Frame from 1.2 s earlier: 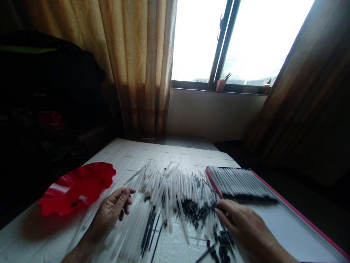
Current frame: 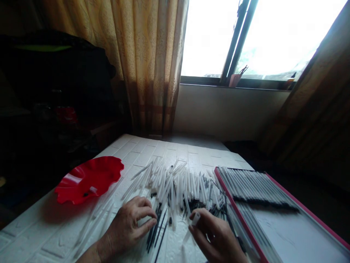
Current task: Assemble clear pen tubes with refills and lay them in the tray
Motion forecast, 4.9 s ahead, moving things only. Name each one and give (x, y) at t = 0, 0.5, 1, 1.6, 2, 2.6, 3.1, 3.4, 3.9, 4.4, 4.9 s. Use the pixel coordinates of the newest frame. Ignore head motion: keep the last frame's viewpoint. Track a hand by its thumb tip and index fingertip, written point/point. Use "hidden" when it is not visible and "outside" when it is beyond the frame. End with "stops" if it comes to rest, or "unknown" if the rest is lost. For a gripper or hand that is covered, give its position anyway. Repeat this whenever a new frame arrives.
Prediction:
clear pen tube: (191, 228) (188, 224) (192, 221) (191, 214) (191, 216) (192, 216) (189, 222) (188, 225) (181, 234) (196, 226) (191, 228)
black ink refill: hidden hidden (157, 221) (161, 222) (163, 215) (159, 213) (160, 218) (161, 218) (168, 230) hidden hidden
left hand: (153, 219)/(156, 222) (154, 241)/(160, 235) (154, 241)/(158, 241) (152, 227)/(158, 230) (151, 218)/(153, 225) (150, 215)/(152, 218) (152, 217)/(153, 218) (152, 216)/(154, 217) (155, 235)/(164, 204) (162, 225)/(173, 215) (168, 225)/(171, 229)
right hand: (193, 225)/(191, 224) (189, 234)/(185, 237) (192, 227)/(187, 229) (197, 222)/(185, 213) (201, 223)/(186, 207) (203, 224)/(188, 207) (204, 230)/(186, 213) (204, 234)/(187, 220) (192, 238)/(180, 228) (197, 229)/(190, 227) (195, 235)/(187, 232)

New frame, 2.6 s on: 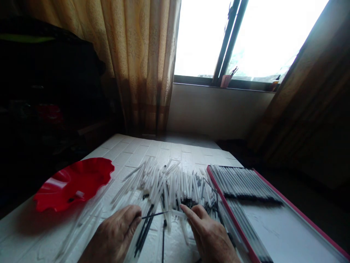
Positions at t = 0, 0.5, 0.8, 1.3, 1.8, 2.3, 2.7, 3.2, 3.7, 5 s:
clear pen tube: (184, 216) (181, 223) (181, 225) (173, 235) (188, 226) (183, 228) (181, 229) (182, 226) (176, 229) (175, 229)
black ink refill: (150, 216) (151, 221) (152, 221) (160, 232) hidden hidden hidden hidden hidden (175, 229)
small black end plug: hidden hidden hidden hidden hidden hidden hidden (164, 215) (159, 215) (157, 216)
left hand: (140, 219)/(142, 221) (142, 221)/(144, 221) (143, 219)/(145, 220) (146, 240)/(156, 206) (154, 228)/(165, 217) (160, 226)/(164, 230) (164, 231)/(167, 230) (159, 219)/(167, 216) (159, 218)/(160, 212) (157, 217)/(158, 214)
right hand: (195, 223)/(180, 207) (197, 229)/(179, 213) (197, 233)/(179, 220) (184, 238)/(172, 229) (189, 229)/(182, 227) (188, 235)/(180, 233) (188, 235)/(179, 233) (188, 233)/(180, 232) (185, 237)/(175, 232) (185, 235)/(176, 227)

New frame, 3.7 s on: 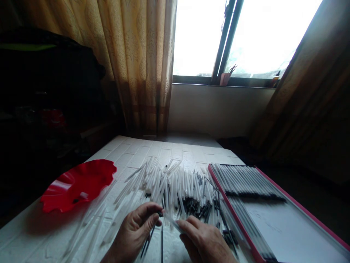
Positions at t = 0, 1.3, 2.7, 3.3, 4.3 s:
small black end plug: (161, 213) (158, 213) (156, 213) (156, 215) (154, 217)
left hand: (160, 215)/(162, 210) (159, 215)/(160, 212) (157, 214)/(158, 213) (158, 215)/(159, 214) (156, 215)/(157, 217)
right hand: (187, 234)/(177, 230) (187, 233)/(178, 224) (181, 231)/(180, 220) (183, 229)/(177, 232) (182, 231)/(181, 247)

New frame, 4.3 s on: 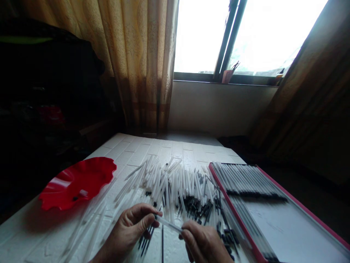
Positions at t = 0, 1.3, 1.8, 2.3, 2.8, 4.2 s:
clear pen tube: (174, 227) (173, 228) (174, 227) (173, 229) (176, 222) (186, 208)
black ink refill: (174, 227) (173, 228) (174, 227) (173, 229) (176, 222) (186, 208)
left hand: (157, 215)/(158, 217) (154, 215)/(144, 233) (153, 212)/(143, 233) (154, 214)/(149, 229) (154, 216)/(156, 223) (148, 203)/(152, 212)
right hand: (183, 231)/(182, 246) (184, 235)/(183, 241) (183, 233)/(186, 239) (179, 234)/(181, 254) (182, 223)/(189, 248) (191, 207)/(188, 229)

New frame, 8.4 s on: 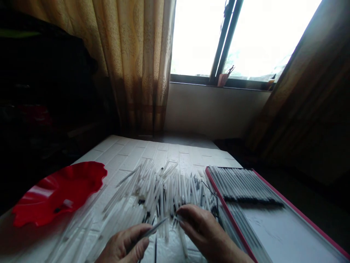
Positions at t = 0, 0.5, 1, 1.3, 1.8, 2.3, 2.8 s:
clear pen tube: hidden (144, 218) (142, 218) (142, 218) (142, 221) (147, 233) (155, 239)
black ink refill: hidden (144, 218) (142, 218) (142, 218) (142, 221) (147, 233) (155, 239)
small pen tip cone: (176, 217) (174, 217) (174, 219) (174, 221) (176, 216) (175, 220) (174, 226)
right hand: (182, 223)/(175, 217) (179, 223)/(173, 221) (178, 225)/(172, 224) (178, 226)/(170, 225) (176, 213)/(173, 216) (174, 220)/(174, 221) (177, 227)/(170, 226)

